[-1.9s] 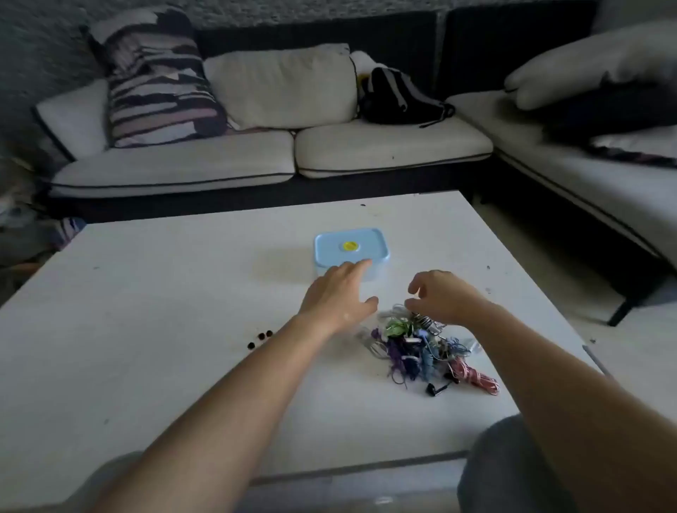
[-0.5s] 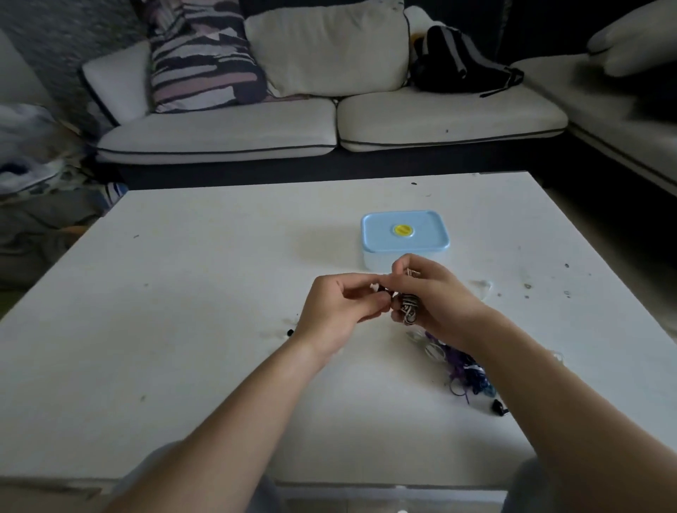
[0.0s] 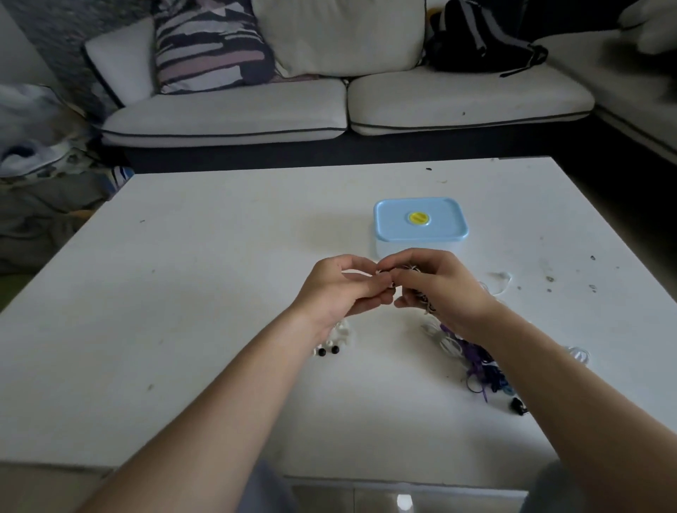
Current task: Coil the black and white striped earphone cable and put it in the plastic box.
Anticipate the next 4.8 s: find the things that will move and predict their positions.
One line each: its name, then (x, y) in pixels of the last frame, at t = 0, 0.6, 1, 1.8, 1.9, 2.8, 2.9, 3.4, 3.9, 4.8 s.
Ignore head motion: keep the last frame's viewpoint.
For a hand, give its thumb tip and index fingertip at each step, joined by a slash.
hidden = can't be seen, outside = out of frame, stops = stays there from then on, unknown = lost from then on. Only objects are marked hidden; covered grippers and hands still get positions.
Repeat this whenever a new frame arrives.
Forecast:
white silicone ear tip: hidden hidden hidden (372, 255) (379, 255) (380, 257) (381, 258) (384, 263) stops
left hand: (390, 276)/(383, 275) (338, 312)/(344, 314) (335, 319)/(342, 324) (367, 264)/(369, 251) (369, 264)/(376, 250) (371, 265)/(377, 250) (372, 267)/(377, 251) (380, 270)/(378, 257) stops
right hand: (388, 276)/(380, 272) (399, 270)/(395, 274) (402, 273)/(399, 273) (395, 257)/(383, 259) (398, 255)/(382, 251) (392, 257)/(385, 256) (392, 258)/(385, 257) (394, 263)/(385, 265) stops

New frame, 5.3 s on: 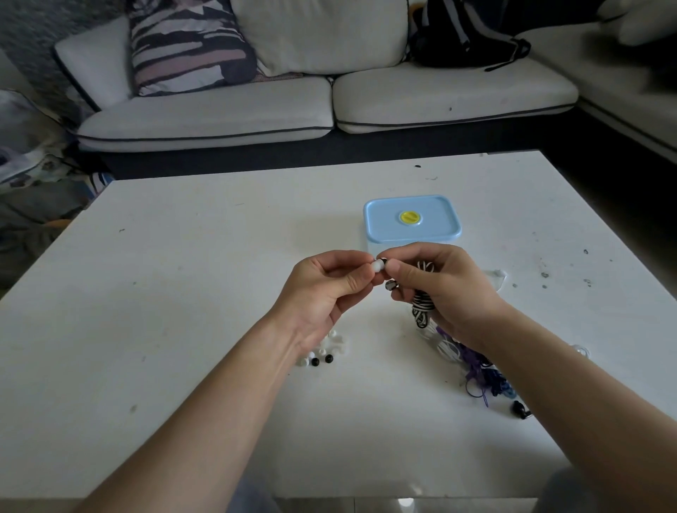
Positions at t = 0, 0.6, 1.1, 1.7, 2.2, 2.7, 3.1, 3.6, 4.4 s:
black and white striped earphones: (422, 296) (425, 297) (426, 297) (427, 298) (427, 299) (428, 299) (427, 296) (431, 297) (438, 296)
left hand: (372, 270)/(372, 260) (375, 270)/(373, 259) (375, 271)/(375, 260) (379, 272)/(377, 264) (377, 273)/(377, 264) (380, 274)/(380, 263) (380, 273)/(378, 265) (379, 273)/(381, 263) (388, 278)/(383, 268)
right hand: (387, 268)/(379, 267) (389, 267)/(381, 265) (390, 270)/(380, 267) (386, 271)/(382, 268) (391, 272)/(382, 270) (393, 273)/(385, 273) (385, 273)/(385, 268) (394, 270)/(386, 268) (396, 276)/(390, 277)

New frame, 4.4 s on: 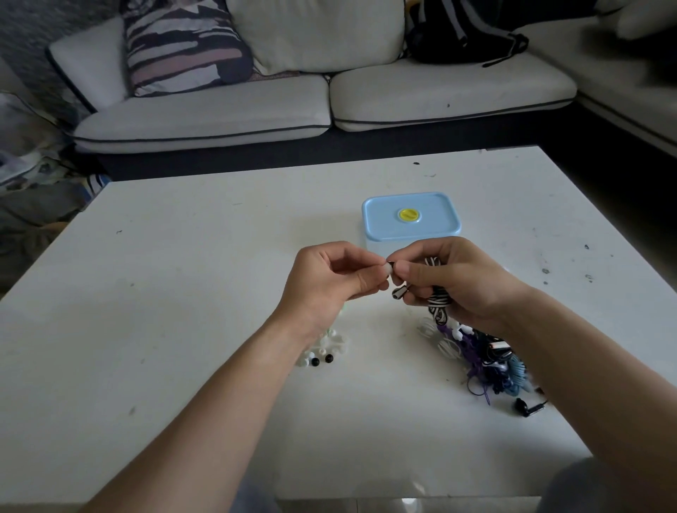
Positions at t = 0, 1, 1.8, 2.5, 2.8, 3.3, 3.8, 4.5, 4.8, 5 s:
black and white striped earphones: (438, 293) (431, 293) (426, 297) (380, 303) (391, 312) (384, 308) (389, 317) (376, 315) stops
left hand: (387, 276)/(382, 265) (381, 265)/(381, 259) (385, 291)/(386, 276) (370, 289)/(373, 275) (369, 282)/(371, 273) (364, 275)/(368, 272) (327, 336)/(338, 332) (364, 280)/(362, 260) (368, 283)/(369, 263) (362, 279)/(369, 264)
right hand: (395, 274)/(389, 275) (391, 265)/(387, 264) (394, 260)/(392, 259) (389, 275)/(388, 270) (393, 273)/(388, 265) (381, 278)/(381, 275) (385, 283)/(387, 283) (382, 271)/(380, 270) stops

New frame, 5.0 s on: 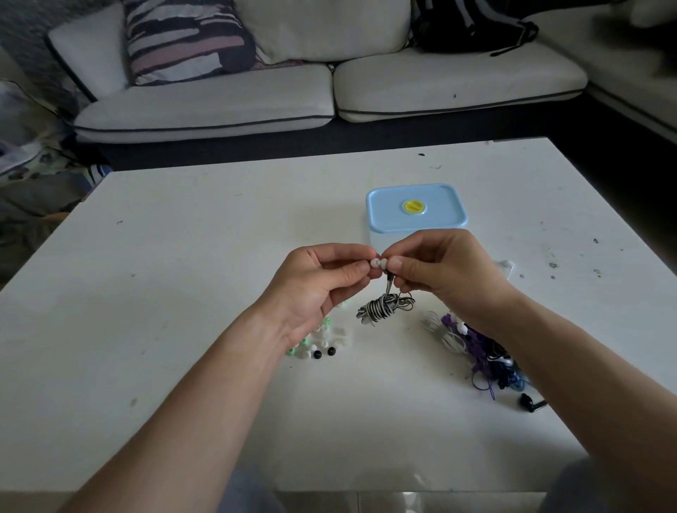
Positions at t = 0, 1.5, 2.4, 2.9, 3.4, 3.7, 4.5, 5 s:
black and white striped earphones: (383, 307) (393, 319) (394, 318) (392, 321) (394, 320) (383, 307) (413, 284) (474, 260)
white silicone ear tip: (376, 263) (380, 285) (382, 285) (385, 283) (387, 284) (392, 266) hidden hidden
left hand: (366, 271)/(374, 256) (380, 291)/(377, 276) (382, 291)/(379, 277) (380, 289)/(378, 275) (381, 290)/(381, 276) (385, 260)/(390, 269) (427, 291)/(423, 273) (424, 230)/(422, 211)
right hand: (387, 266)/(385, 265) (382, 288)/(386, 285) (384, 288)/(387, 283) (392, 283)/(390, 281) (392, 283)/(390, 281) (401, 269)/(385, 259) (424, 255)/(407, 267) (480, 229)/(475, 240)

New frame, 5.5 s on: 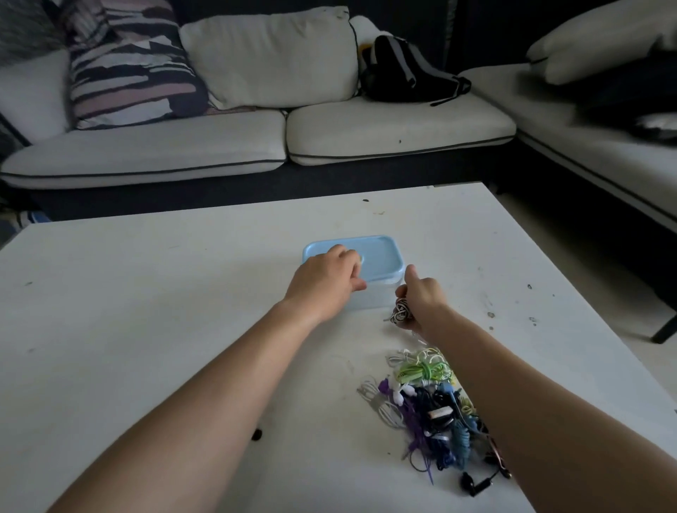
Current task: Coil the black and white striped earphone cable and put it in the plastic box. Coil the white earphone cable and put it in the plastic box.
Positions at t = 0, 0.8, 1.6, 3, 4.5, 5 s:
black and white striped earphones: (401, 312) (382, 299) (327, 280) stops
white earphones: (403, 356) (403, 356) (403, 356) (394, 372) (213, 441) (173, 463)
blue box lid with yellow valve: (354, 259) (324, 293) (265, 307) stops
translucent plastic box: (362, 289) (323, 261) (310, 281) stops
left hand: (365, 277)/(349, 276) (306, 307)/(308, 302) (276, 292)/(284, 293) (288, 325)/(293, 325) (255, 332)/(251, 318) (246, 332)/(252, 310)
right hand: (407, 268)/(396, 295) (375, 268)/(373, 282) (333, 242)/(341, 249) (369, 302)/(368, 298) (276, 321)/(274, 321) (268, 321)/(270, 323)

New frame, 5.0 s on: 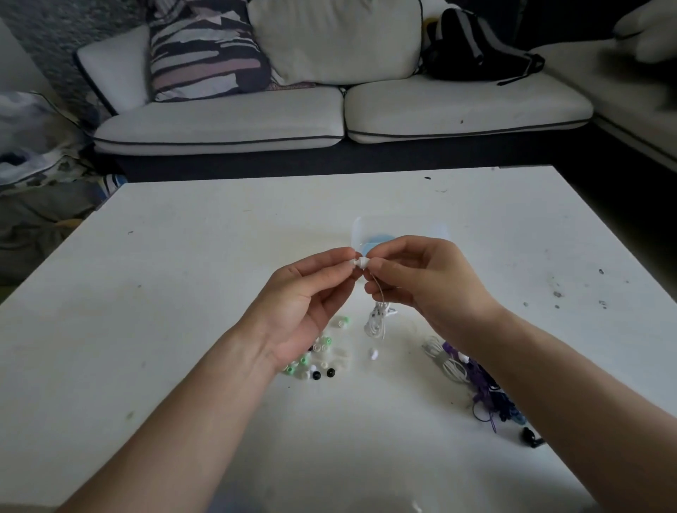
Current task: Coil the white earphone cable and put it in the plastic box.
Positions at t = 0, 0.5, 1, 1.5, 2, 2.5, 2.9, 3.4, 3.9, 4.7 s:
white earphones: (378, 318) (378, 317) (386, 321) (392, 331) (396, 331) (394, 336) (391, 335) (388, 333) (381, 335) (391, 329)
white silicone ear tip: (355, 262) (354, 262) (354, 266) (356, 279) (359, 281) (360, 284) (360, 284) (361, 286) (363, 277) hidden
left hand: (351, 272)/(355, 255) (350, 272)/(349, 253) (349, 276)/(350, 258) (352, 287)/(352, 270) (353, 289)/(353, 273) (355, 292)/(355, 274) (354, 292)/(355, 275) (354, 294)/(356, 276) (356, 281)/(363, 276) (356, 291)/(348, 290)
right hand: (369, 265)/(369, 267) (368, 265)/(368, 268) (370, 267)/(370, 270) (367, 281)/(369, 284) (365, 285)/(368, 287) (367, 287)/(368, 289) (368, 287)/(366, 287) (369, 292)/(368, 290) (368, 280)/(366, 274) (397, 272)/(385, 269)

